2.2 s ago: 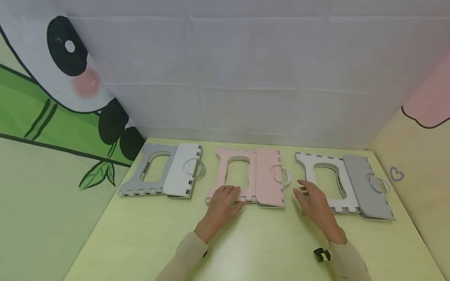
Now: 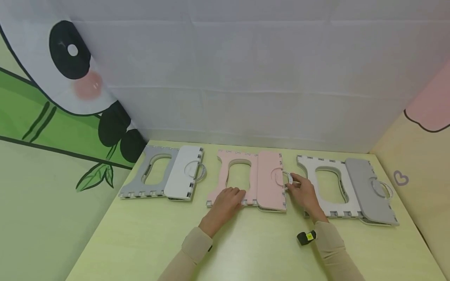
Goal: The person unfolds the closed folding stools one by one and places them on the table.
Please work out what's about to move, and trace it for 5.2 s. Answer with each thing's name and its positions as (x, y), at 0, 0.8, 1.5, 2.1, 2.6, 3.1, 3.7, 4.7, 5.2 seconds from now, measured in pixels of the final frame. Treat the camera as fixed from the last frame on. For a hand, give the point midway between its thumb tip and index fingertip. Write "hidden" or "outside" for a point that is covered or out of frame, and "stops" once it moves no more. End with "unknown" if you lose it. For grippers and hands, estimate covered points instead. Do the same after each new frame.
pink and white folding stool: (253, 180) (256, 179) (259, 178) (262, 175) (266, 171) (268, 168) (271, 165) (273, 162) (274, 161)
left hand: (237, 201) (241, 200) (245, 198) (247, 197) (249, 195) (251, 194) (254, 194) (256, 193) (258, 193)
right hand: (283, 178) (286, 175) (292, 171) (294, 165) (297, 161) (299, 155) (299, 150) (296, 142) (294, 140)

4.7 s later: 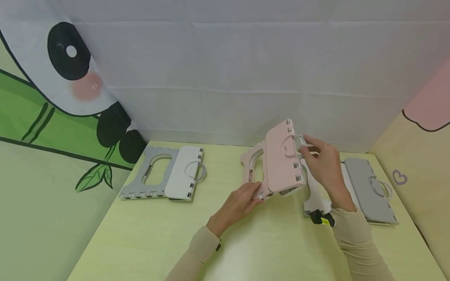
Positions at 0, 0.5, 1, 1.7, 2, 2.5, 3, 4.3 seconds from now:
right hand: (296, 142) (294, 139) (289, 136) (283, 133) (279, 132) (272, 131) (270, 131) (279, 152)

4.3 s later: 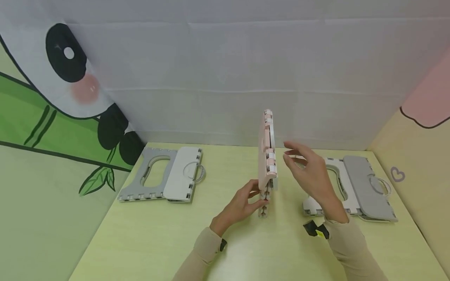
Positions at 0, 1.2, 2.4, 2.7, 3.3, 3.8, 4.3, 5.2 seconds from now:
right hand: (278, 151) (271, 183) (261, 198) (260, 199) (259, 197) (260, 197) (261, 196) (266, 196)

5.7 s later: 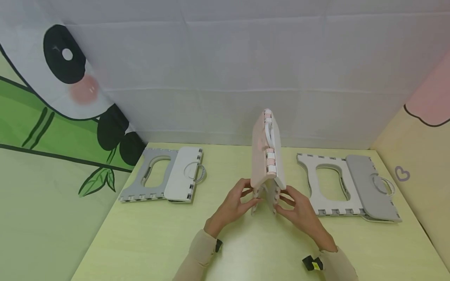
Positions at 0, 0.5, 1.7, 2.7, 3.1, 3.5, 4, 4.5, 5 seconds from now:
left hand: (252, 192) (249, 192) (243, 190) (241, 190) stops

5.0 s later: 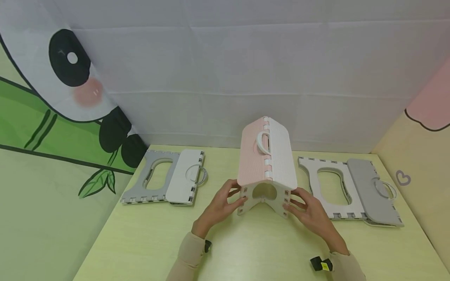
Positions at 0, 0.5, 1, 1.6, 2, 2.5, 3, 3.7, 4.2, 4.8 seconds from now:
left hand: (239, 191) (239, 191) (239, 191) (239, 191) (239, 191) (237, 190) (233, 188) (227, 181) (233, 179) (244, 179)
right hand: (278, 198) (279, 198) (279, 198) (279, 198) (278, 199) (282, 198) (290, 192) (300, 180) (296, 178) (284, 179)

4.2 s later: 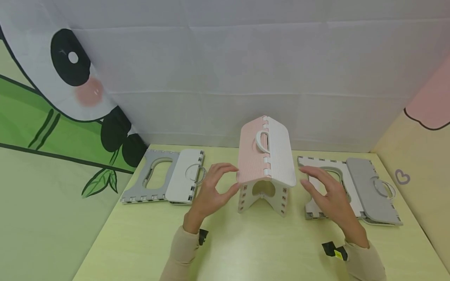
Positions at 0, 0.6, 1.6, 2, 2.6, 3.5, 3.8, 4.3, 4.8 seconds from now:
left hand: (232, 178) (243, 178) (246, 178) stops
right hand: (295, 176) (283, 178) (274, 179) stops

